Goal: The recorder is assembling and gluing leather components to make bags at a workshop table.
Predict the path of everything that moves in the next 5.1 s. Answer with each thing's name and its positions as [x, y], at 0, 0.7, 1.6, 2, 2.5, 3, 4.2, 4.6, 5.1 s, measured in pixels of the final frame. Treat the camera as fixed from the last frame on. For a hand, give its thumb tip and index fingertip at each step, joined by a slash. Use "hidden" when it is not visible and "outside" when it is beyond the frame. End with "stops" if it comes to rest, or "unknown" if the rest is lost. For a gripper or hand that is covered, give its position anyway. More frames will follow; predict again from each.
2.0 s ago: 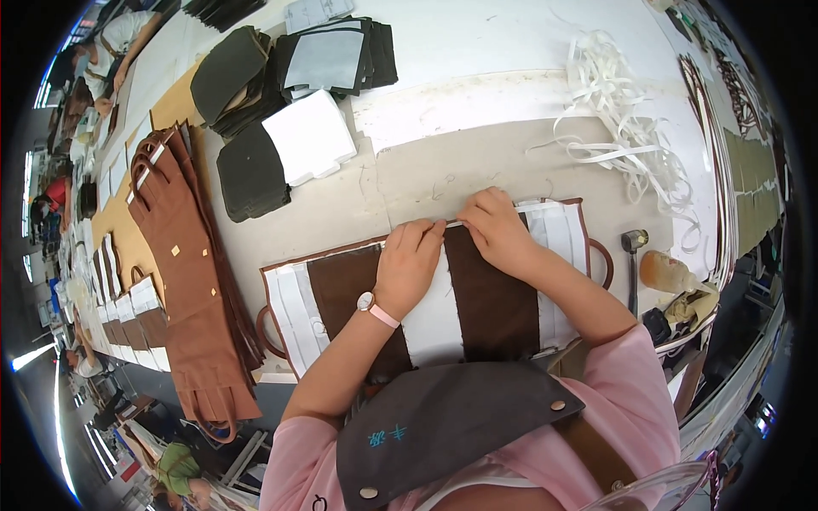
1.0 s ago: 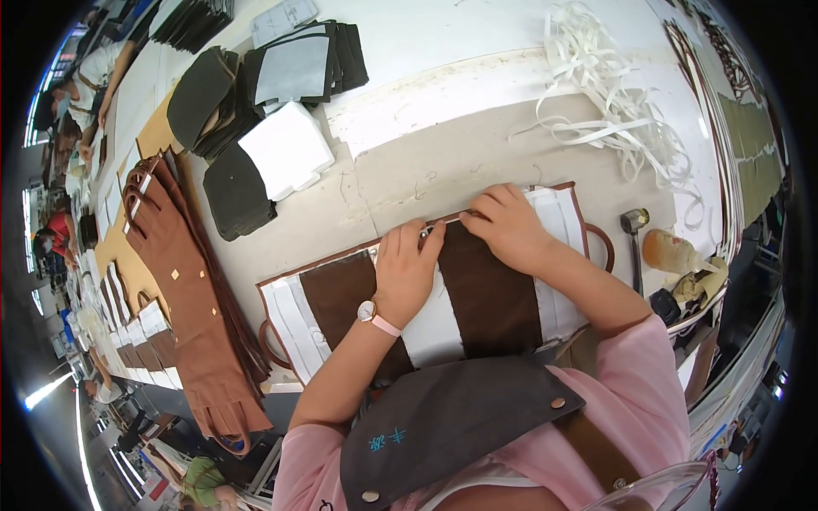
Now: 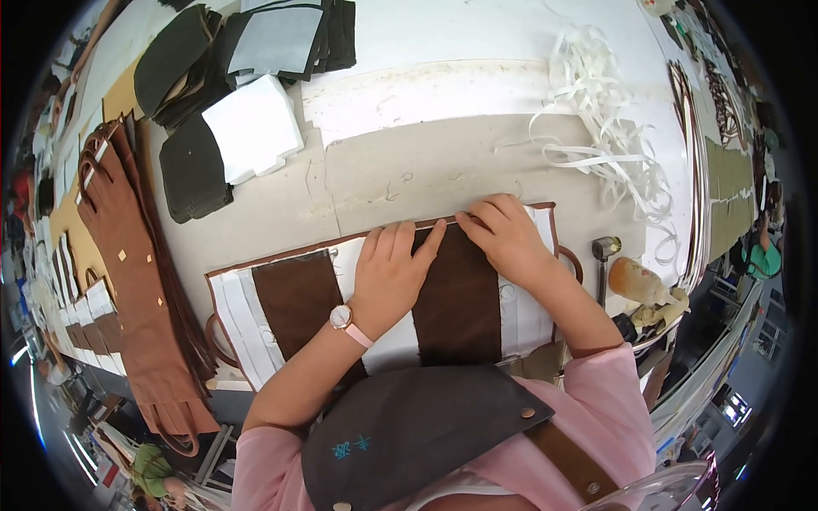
left hand: [425, 255]/[440, 224] [432, 260]/[436, 221] [474, 277]/[474, 233] [473, 275]/[472, 232] [469, 256]/[466, 219] [470, 249]/[477, 213] [475, 238]/[499, 213] [472, 239]/[503, 214] [478, 228]/[509, 213]
right hand: [479, 234]/[466, 220] [503, 215]/[500, 206] [494, 216]/[489, 210] [491, 229]/[480, 220] [515, 214]/[512, 205] [514, 227]/[504, 216] [522, 225]/[515, 213] [532, 221]/[531, 208] [535, 232]/[527, 214]

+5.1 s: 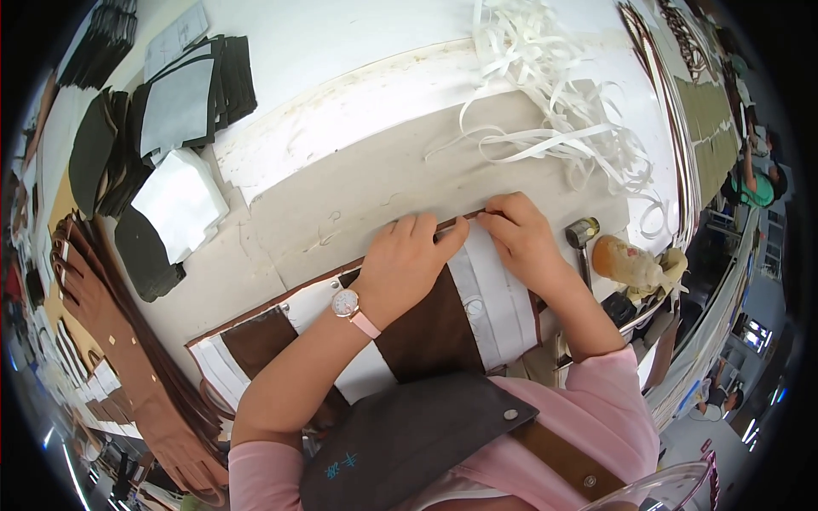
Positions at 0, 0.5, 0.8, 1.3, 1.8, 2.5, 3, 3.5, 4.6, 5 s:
brown leather bag panel with white striped lining: [343, 335] [351, 334] [349, 339] [353, 351] stops
amber glue squeeze bottle: [625, 262] [625, 262] [625, 262] [625, 262] [641, 250] [580, 397] [572, 436] [489, 461] [435, 432] [452, 409]
left hand: [430, 246]/[462, 221] [424, 256]/[451, 228] [433, 263]/[443, 233] [339, 335]/[315, 308] [323, 341]/[297, 318] [311, 343]/[293, 325] [317, 338]/[290, 317] [272, 311]/[235, 282] [274, 316]/[241, 288] [272, 314]/[240, 289]
right hand: [497, 233]/[482, 217] [495, 235]/[476, 215] [493, 237]/[470, 214] [560, 237]/[559, 217] [613, 229]/[620, 210] [614, 380]/[614, 340] [568, 420]/[616, 366] [525, 459]/[556, 384] [502, 413]/[470, 313] [488, 387]/[496, 301]

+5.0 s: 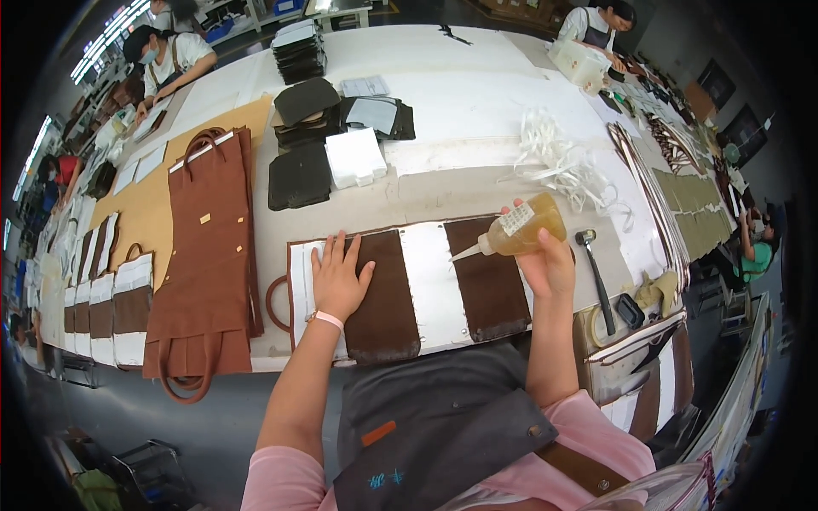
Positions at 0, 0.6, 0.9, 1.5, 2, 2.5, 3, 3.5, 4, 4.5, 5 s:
amber glue squeeze bottle: [523, 227] [498, 238] [475, 241] [468, 239] [458, 244] [447, 249] [465, 247] [468, 253] [573, 246] [638, 253] [640, 251]
left hand: [370, 264]/[355, 237] [387, 246]/[377, 228] [390, 247]/[386, 231] [391, 247]/[388, 231] [402, 250]/[401, 232] [401, 249]/[398, 232] [400, 249]/[398, 232] [399, 249]/[397, 232] [395, 249]/[391, 229] [382, 245]/[379, 226] [380, 246]/[376, 228]
right hand: [539, 232]/[534, 198] [512, 247]/[520, 228] [465, 263]/[498, 224] [460, 254]/[494, 226] [450, 259]/[483, 228] [440, 269]/[469, 228] [456, 264]/[484, 230] [461, 271]/[485, 240] [555, 275]/[614, 250] [639, 237]/[640, 239] [611, 253]/[615, 247]

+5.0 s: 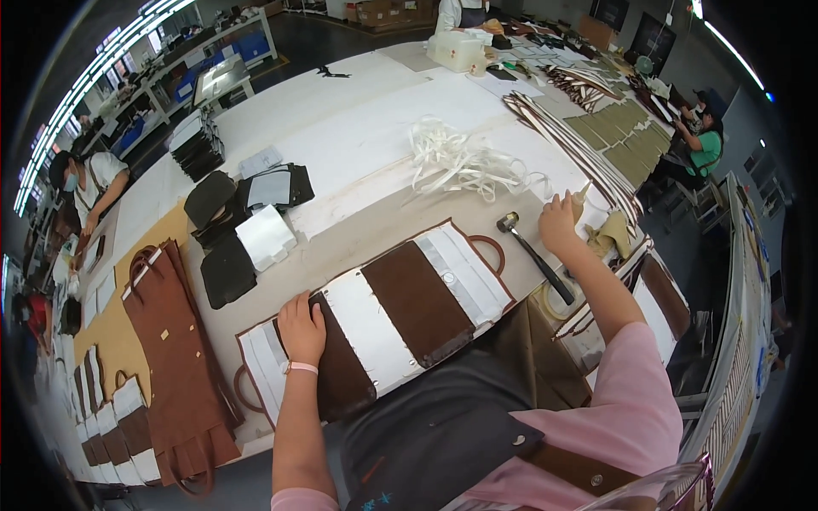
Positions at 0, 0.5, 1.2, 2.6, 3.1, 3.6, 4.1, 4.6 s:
brown leather bag panel with white striped lining: [371, 331] [371, 331] [371, 331] [371, 331] [371, 331] [366, 333] [358, 362] [362, 243]
small black-handled hammer: [536, 257] [503, 240] [396, 234] [328, 259] [350, 291] [537, 239] [539, 247] [539, 247]
left hand: [315, 307]/[306, 292] [314, 308]/[300, 289] [318, 306]/[305, 290] [309, 312]/[293, 291] [283, 323]/[265, 309] [249, 397]/[236, 392] [293, 370]/[294, 350] [280, 373]/[268, 361]
right hand: [544, 222]/[547, 214] [497, 233]/[502, 244] [384, 240]/[402, 246] [324, 263]/[347, 272] [344, 294]/[366, 294] [531, 234]/[542, 233] [280, 379]/[299, 365] unknown

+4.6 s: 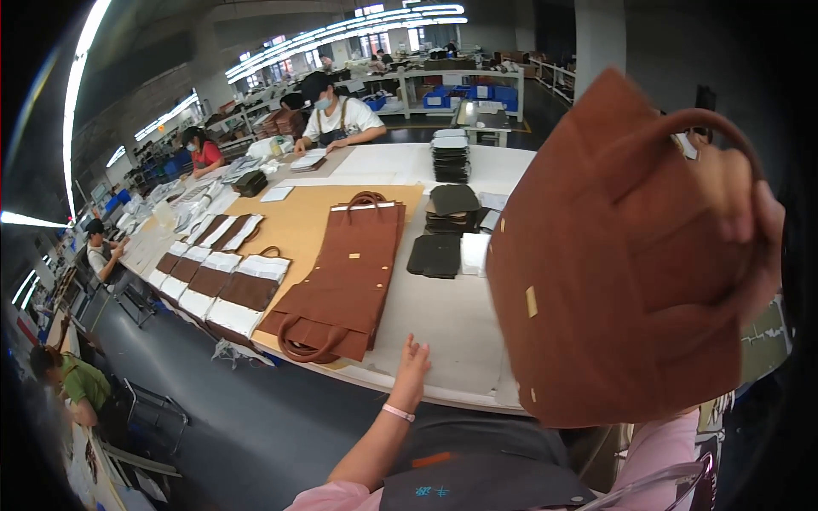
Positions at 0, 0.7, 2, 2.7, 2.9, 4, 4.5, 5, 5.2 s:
brown leather bag panel with white striped lining: [575, 268] [533, 365] [514, 377] [544, 329] [523, 354] [517, 359] stops
long white tape strip: hidden hidden hidden hidden hidden hidden [607, 300] [593, 249] [559, 249]
left hand: [423, 344]/[413, 335] [381, 329]/[385, 324] [365, 347]/[367, 341] [374, 315]/[373, 307] [363, 313]/[367, 308] [506, 317]/[512, 305] [598, 310]/[598, 295] [573, 230]/[576, 237] [546, 219]/[552, 225]
right hand: [754, 171]/[747, 236] [666, 368]/[665, 365] [640, 382]/[641, 377] [674, 349]/[677, 343] [641, 330]/[639, 321] [612, 307]/[613, 301] [620, 306]/[621, 301] [613, 306]/[621, 293] [630, 309]/[645, 292]

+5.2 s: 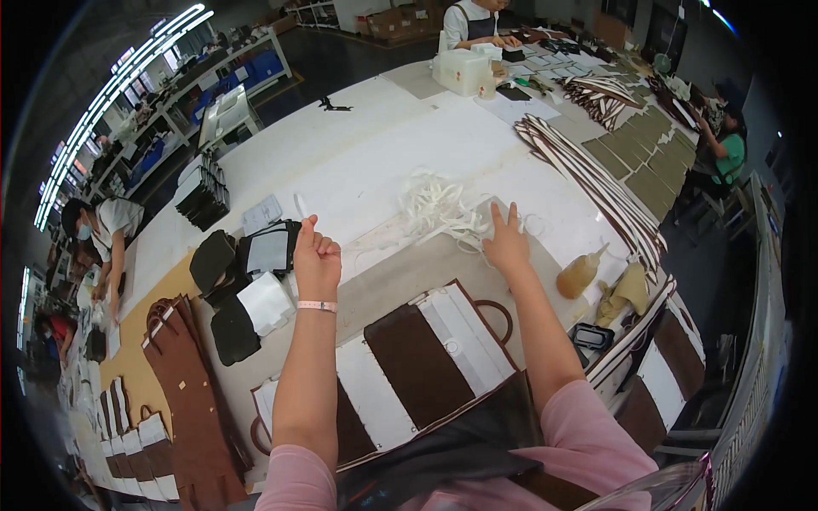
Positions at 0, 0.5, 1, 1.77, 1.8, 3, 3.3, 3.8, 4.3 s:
long white tape strip: [343, 243] [319, 240] [208, 326] [323, 399] [324, 399] [368, 368] [374, 378] [363, 373] [329, 378]
left hand: [304, 221]/[317, 219] [264, 248]/[279, 249] [186, 340]/[191, 322] [246, 426]/[248, 416] [242, 427]/[244, 417] [277, 405]/[278, 407] [283, 414]/[282, 417] stops
right hand: [484, 238]/[494, 206] [437, 238]/[428, 213] [410, 223]/[409, 185] [452, 330]/[448, 334] [455, 329]/[451, 333] [465, 311]/[471, 310] [475, 320]/[482, 320] [472, 311]/[477, 307] [294, 412]/[287, 404]

